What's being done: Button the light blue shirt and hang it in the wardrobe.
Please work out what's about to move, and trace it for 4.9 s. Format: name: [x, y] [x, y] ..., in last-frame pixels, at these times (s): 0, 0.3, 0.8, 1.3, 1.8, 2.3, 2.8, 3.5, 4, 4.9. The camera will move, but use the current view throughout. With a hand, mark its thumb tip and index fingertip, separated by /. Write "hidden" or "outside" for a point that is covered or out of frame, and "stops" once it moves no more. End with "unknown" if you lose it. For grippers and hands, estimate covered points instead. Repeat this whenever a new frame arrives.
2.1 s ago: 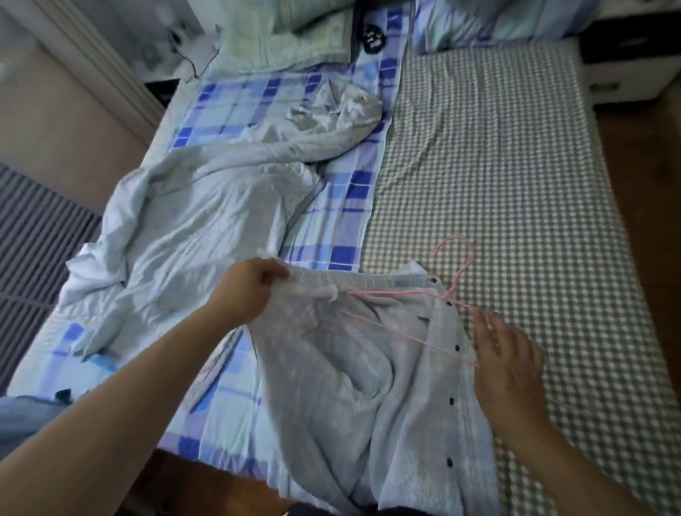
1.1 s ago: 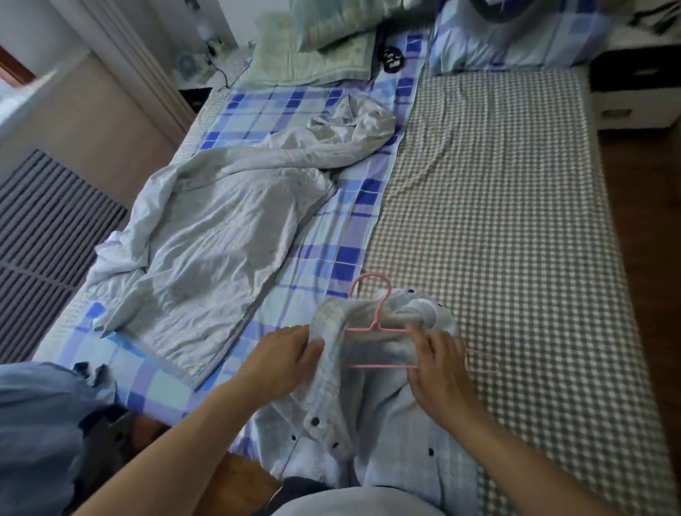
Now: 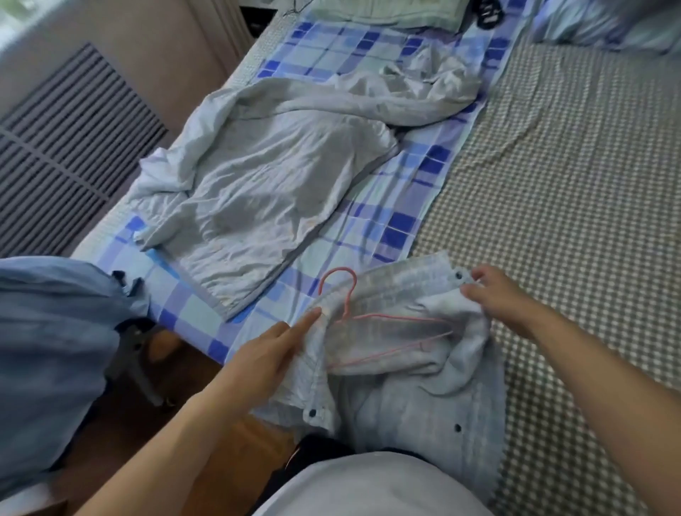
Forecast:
light blue plaid shirt: [388, 378] [388, 380] [340, 429] [248, 464] hidden outside [436, 393] [434, 405] [422, 460] [440, 394]
pink wire hanger: [347, 321] [379, 300] [472, 264] hidden hidden outside [471, 273] stops
left hand: [294, 347]/[315, 307] [319, 321]/[345, 298] [347, 283]/[387, 263] unknown
right hand: [462, 285]/[465, 283] [576, 297]/[577, 260] outside/[648, 426] unknown

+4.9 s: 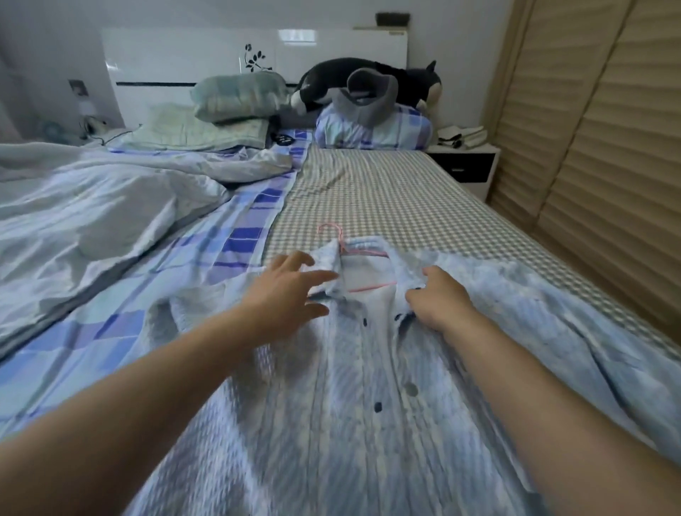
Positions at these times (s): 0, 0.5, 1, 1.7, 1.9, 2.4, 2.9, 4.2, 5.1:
light blue plaid shirt: [372, 394] [369, 367] [374, 355] [360, 358] [359, 354] [353, 350] [353, 349] [364, 351] [366, 344]
left hand: [327, 307]/[338, 274] [377, 298]/[364, 300] [367, 297]/[363, 303] [366, 289]/[361, 291] [361, 290]/[362, 286] [358, 286]/[349, 277] [357, 296]/[356, 284] [368, 293]/[365, 291] [340, 280]/[329, 278]
right hand: [412, 287]/[422, 269] [422, 308]/[397, 282] [393, 269]/[388, 262] [360, 289]/[357, 292] [362, 295]/[362, 293] [375, 291]/[375, 295] [362, 304]/[370, 282] [377, 271]/[372, 265] [401, 261]/[398, 253]

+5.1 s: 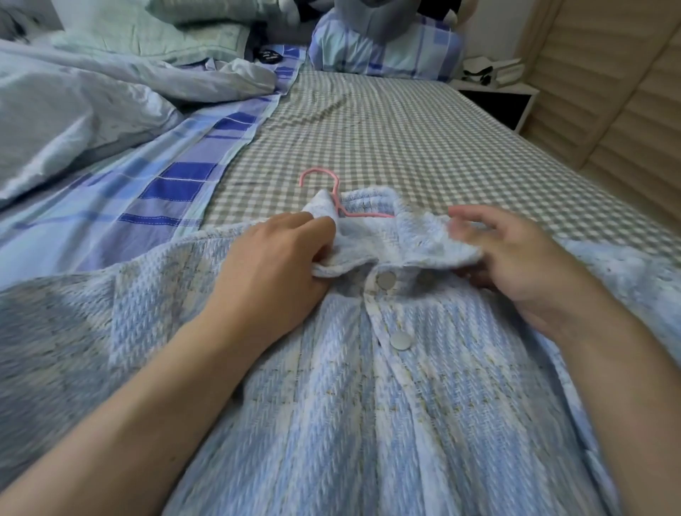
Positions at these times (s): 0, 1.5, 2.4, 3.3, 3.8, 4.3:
light blue plaid shirt: [372, 378] [368, 376] [365, 355] [369, 350] [376, 383] [388, 375]
pink wire hanger: [340, 209] [340, 209] [340, 209] [369, 193] stops
left hand: [333, 260]/[312, 256] [316, 231]/[337, 223] [324, 214]/[311, 176] [303, 247]/[284, 217] [339, 283]/[333, 292] [370, 285]/[346, 293]
right hand: [442, 231]/[436, 216] [415, 247]/[392, 206] [412, 212]/[414, 204] [388, 177]/[387, 181] [409, 309]/[413, 312] [415, 275]/[411, 284]

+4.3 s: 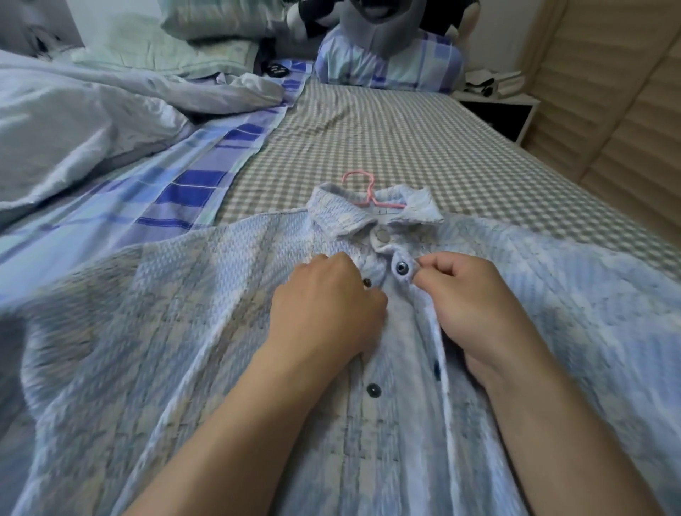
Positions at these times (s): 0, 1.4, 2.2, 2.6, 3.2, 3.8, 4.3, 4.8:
light blue plaid shirt: [383, 367] [370, 364] [379, 380] [408, 489] outside outside outside outside
left hand: [368, 283]/[345, 290] [375, 295]/[360, 270] [352, 271]/[373, 231] [405, 400]/[388, 320] outside [366, 399]/[335, 394] [355, 451]/[345, 477] [369, 438]/[365, 441]
right hand: [409, 273]/[406, 283] [395, 296]/[398, 316] [414, 295]/[380, 274] outside/[431, 399] [422, 505]/[465, 417] [412, 385]/[430, 457] [406, 414]/[394, 435] [402, 425]/[390, 428]

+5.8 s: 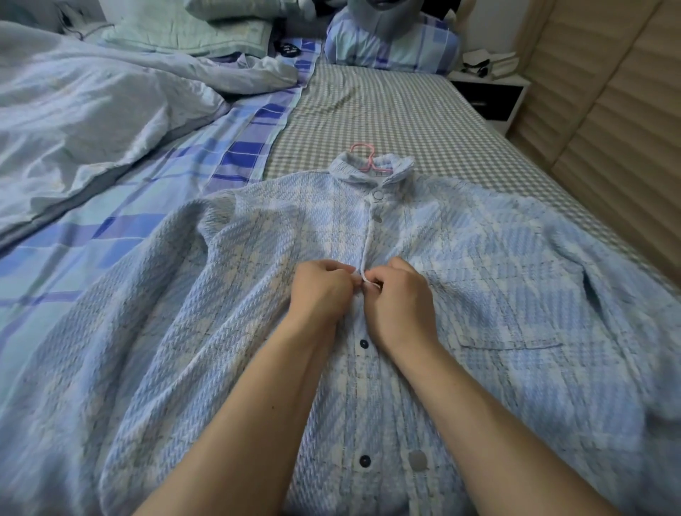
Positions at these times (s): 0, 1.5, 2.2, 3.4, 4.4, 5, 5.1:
light blue plaid shirt: [362, 330] [387, 370] [380, 360] [369, 360] [378, 362] [379, 356] [375, 361]
left hand: [355, 281]/[357, 276] [352, 364]/[340, 365] [366, 336]/[354, 355] [374, 356]/[372, 349] [385, 351]/[367, 345] [372, 316]/[366, 315] [346, 277]/[339, 278]
right hand: [371, 278]/[374, 301] [420, 375]/[408, 364] [411, 339]/[411, 356] [389, 357]/[384, 344] [393, 364]/[373, 335] [393, 354]/[377, 308] [394, 342]/[391, 286]

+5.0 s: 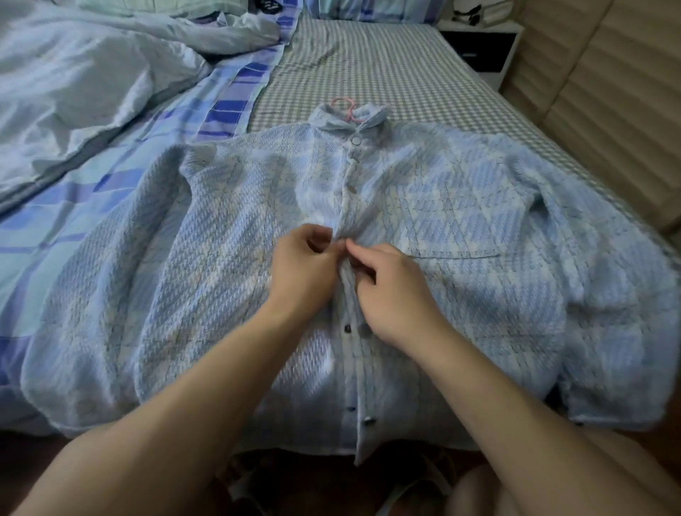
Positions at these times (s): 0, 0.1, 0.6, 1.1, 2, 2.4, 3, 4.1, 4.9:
light blue plaid shirt: [351, 271] [349, 276] [350, 285] [358, 282] [356, 286] [353, 279] [351, 278] stops
left hand: [344, 238]/[339, 238] [321, 206]/[314, 207] [357, 322]/[315, 265] [345, 367]/[309, 325] [365, 322]/[332, 323] [363, 328]/[336, 328] [339, 316]/[324, 331] [358, 316]/[343, 311] [364, 306]/[342, 307]
right hand: [362, 266]/[348, 230] [362, 255]/[359, 209] [435, 272]/[438, 229] [575, 263]/[565, 218] [440, 331]/[444, 329] [402, 287]/[404, 282] [378, 296]/[352, 286] [360, 295]/[358, 300] [371, 318]/[359, 308]

